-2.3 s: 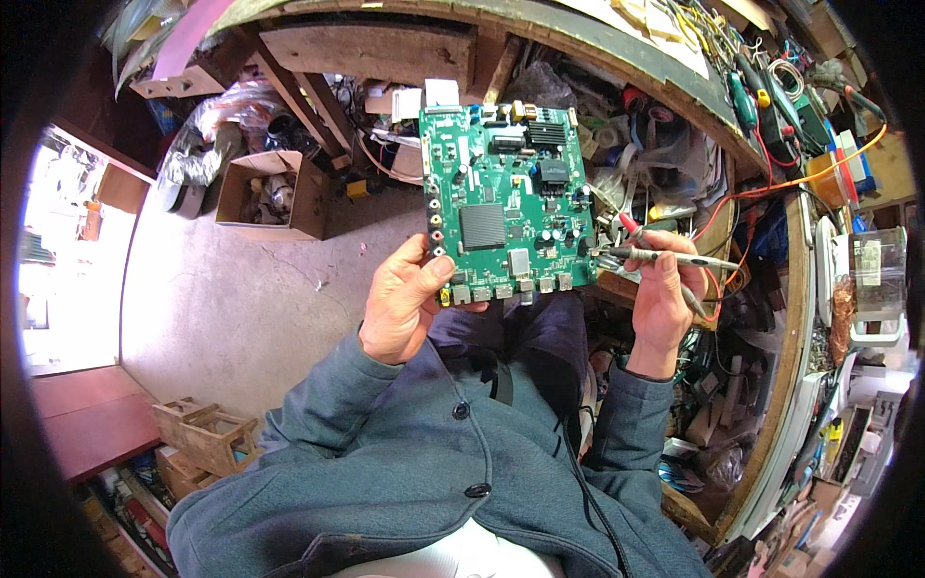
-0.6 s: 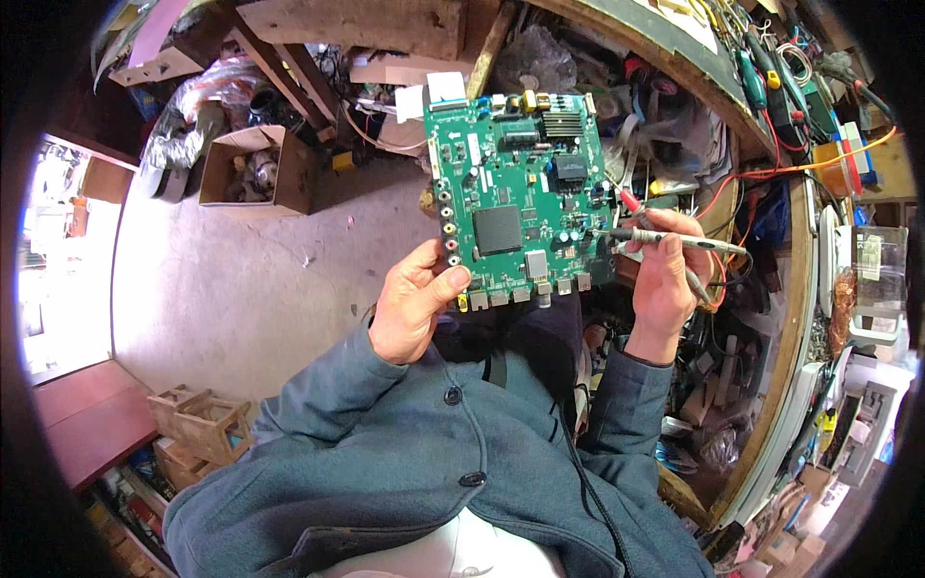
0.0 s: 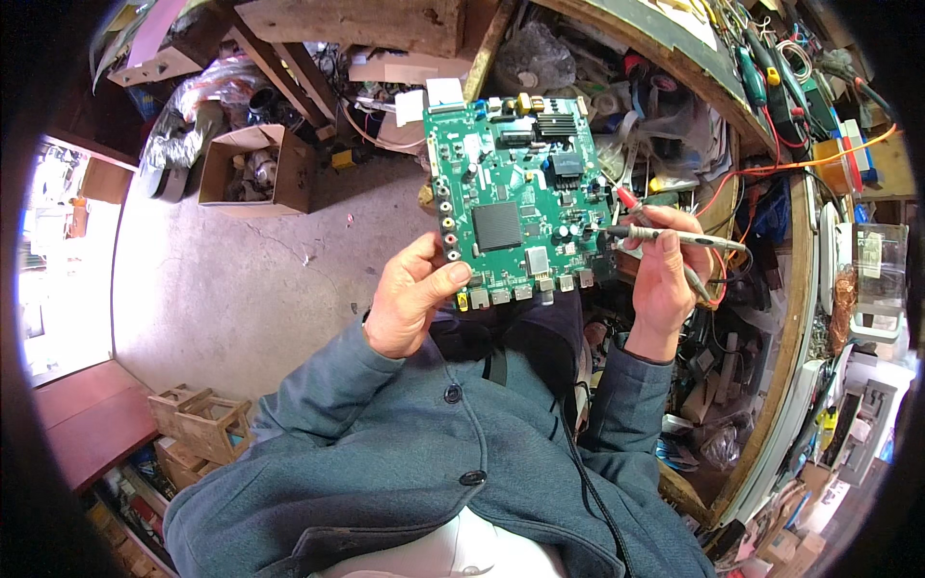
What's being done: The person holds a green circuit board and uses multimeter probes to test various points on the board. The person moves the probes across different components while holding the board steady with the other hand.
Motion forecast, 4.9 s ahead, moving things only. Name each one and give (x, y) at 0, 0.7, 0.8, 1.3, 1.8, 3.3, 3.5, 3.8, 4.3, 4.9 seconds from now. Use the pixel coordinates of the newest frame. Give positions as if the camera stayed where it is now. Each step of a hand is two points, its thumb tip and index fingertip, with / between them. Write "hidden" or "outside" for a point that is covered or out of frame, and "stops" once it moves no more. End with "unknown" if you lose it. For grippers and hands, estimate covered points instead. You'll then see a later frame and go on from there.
green circuit board: (519, 198) (510, 187) stops
left hand: (463, 268)/(474, 237) (463, 261)/(473, 226) (463, 257)/(473, 227) (462, 259)/(474, 230) (454, 249)/(471, 224) (462, 254)/(476, 232) (462, 254)/(476, 232) (466, 255)/(477, 229) stops

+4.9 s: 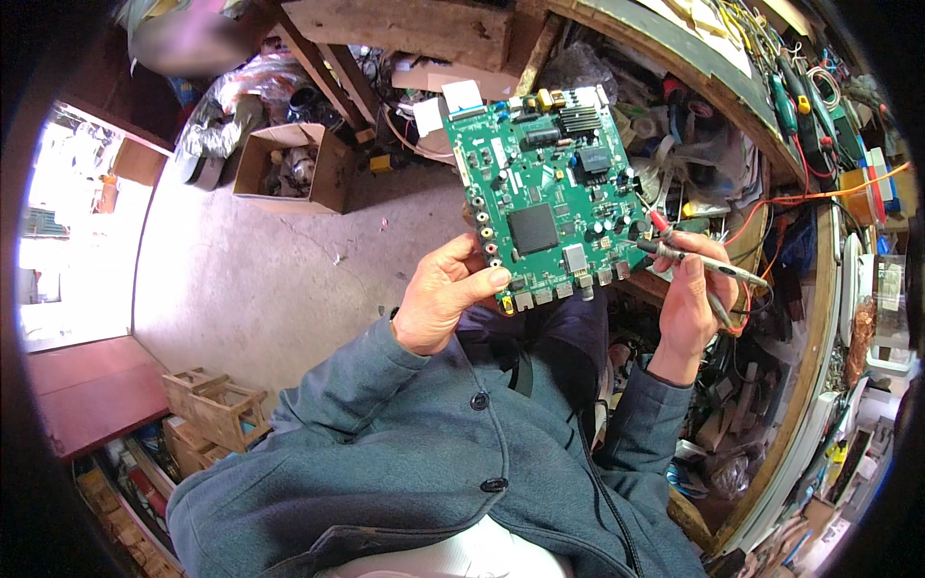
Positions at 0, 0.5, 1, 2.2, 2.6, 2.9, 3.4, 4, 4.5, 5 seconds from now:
green circuit board: (546, 197) (551, 164) (567, 160) (565, 168) stops
left hand: (504, 273)/(513, 239) (515, 264)/(521, 215) (534, 260)/(538, 217) stops

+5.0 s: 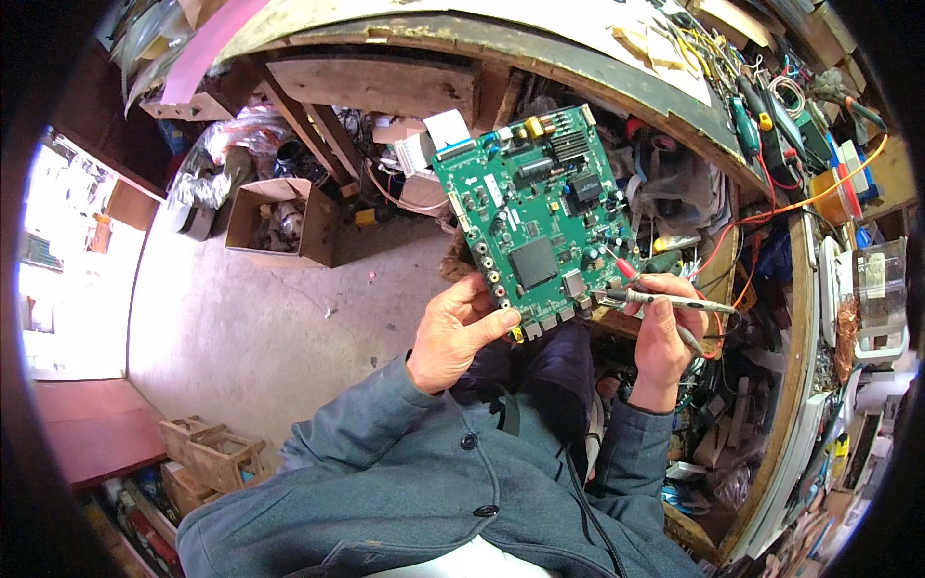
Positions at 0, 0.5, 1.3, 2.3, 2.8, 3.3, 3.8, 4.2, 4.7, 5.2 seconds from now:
green circuit board: (536, 223) (539, 224) (537, 223) (534, 223) (528, 223) (531, 224) (530, 227) (524, 226) stops
left hand: (514, 318)/(515, 274) (515, 314)/(517, 274) (512, 315)/(513, 271) (506, 315)/(507, 274) (502, 313)/(503, 271) (505, 312)/(505, 269) (504, 314)/(505, 272) (497, 310)/(497, 269) stops

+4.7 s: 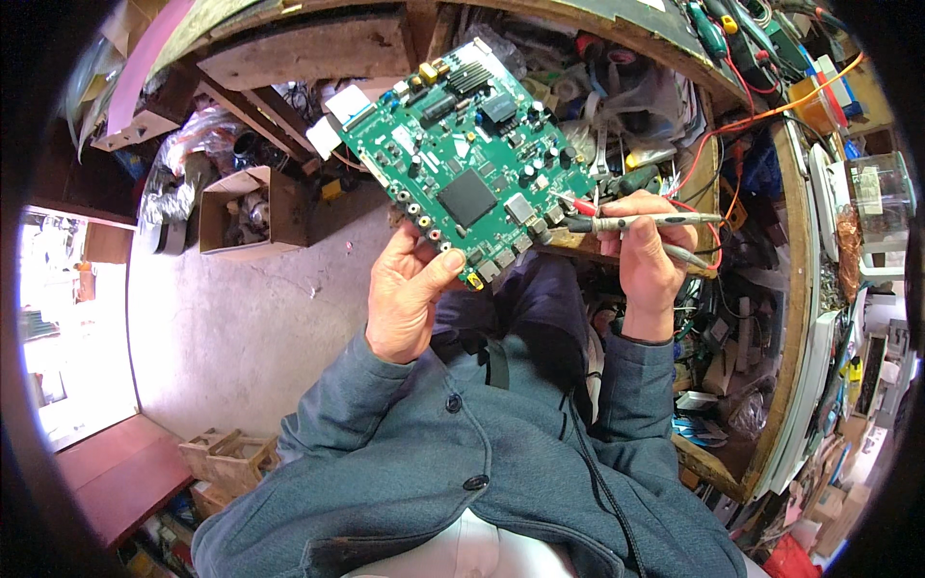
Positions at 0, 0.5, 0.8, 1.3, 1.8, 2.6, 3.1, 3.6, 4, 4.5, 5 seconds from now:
red and black multimeter probes: (634, 227) (632, 220) (638, 220) (633, 212) (634, 212) (642, 209) (642, 216) (637, 217) (632, 212) (627, 203) (624, 215)
right hand: (639, 223)/(609, 206) (635, 221)/(610, 197) (635, 212)/(616, 194) (625, 206)/(618, 171) (626, 206)/(616, 174) (640, 199)/(625, 173) (641, 207)/(627, 183) (636, 201)/(624, 186) (625, 191)/(616, 183) (616, 188)/(610, 163) (614, 194)/(607, 181)

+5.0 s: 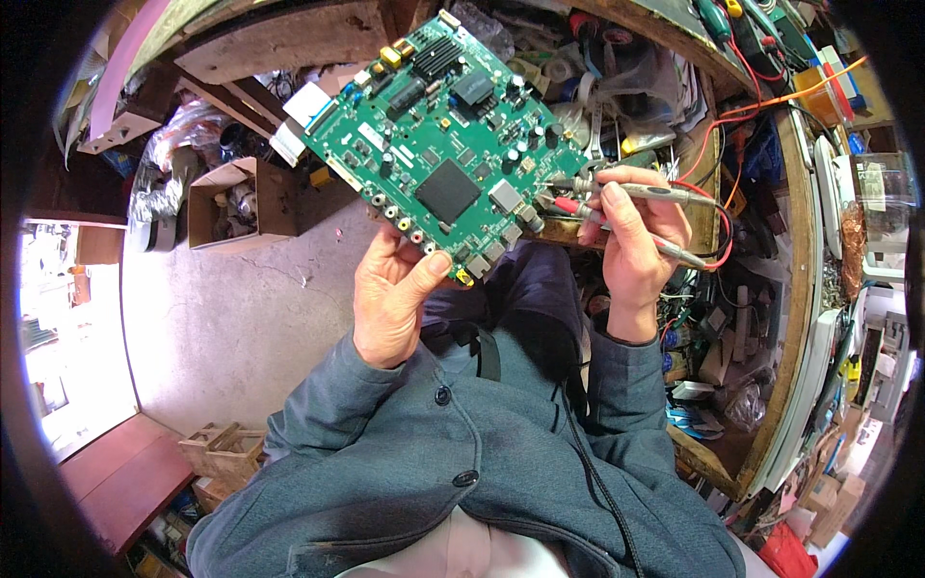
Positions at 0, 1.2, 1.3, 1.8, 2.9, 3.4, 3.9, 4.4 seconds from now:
red and black multimeter probes: (624, 207) (603, 216) (612, 211) (621, 220) stops
right hand: (613, 184)/(606, 170) (575, 197)/(574, 188) (576, 197)/(576, 189) (590, 194)/(588, 184) (588, 198)/(588, 190) (589, 196)/(590, 189) (590, 196)/(589, 189) (598, 194)/(595, 184)

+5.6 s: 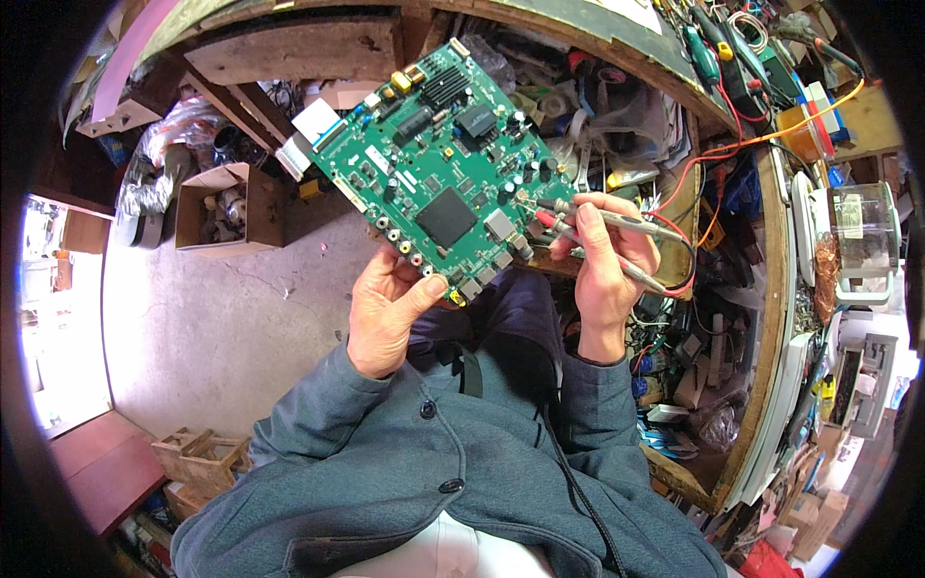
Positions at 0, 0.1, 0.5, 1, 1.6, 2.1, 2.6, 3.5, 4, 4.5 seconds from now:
red and black multimeter probes: (604, 233) (604, 233) (600, 238) (597, 236) (597, 233) (592, 239) (588, 240) (592, 243) (592, 244) (593, 255)
right hand: (586, 208)/(581, 196) (585, 209)/(581, 197) (575, 211)/(569, 205) (579, 208)/(575, 202) (578, 209)/(574, 201) (571, 214)/(567, 207) (563, 214)/(563, 208) (570, 217)/(568, 211) (564, 217)/(564, 213) (560, 229)/(566, 220)

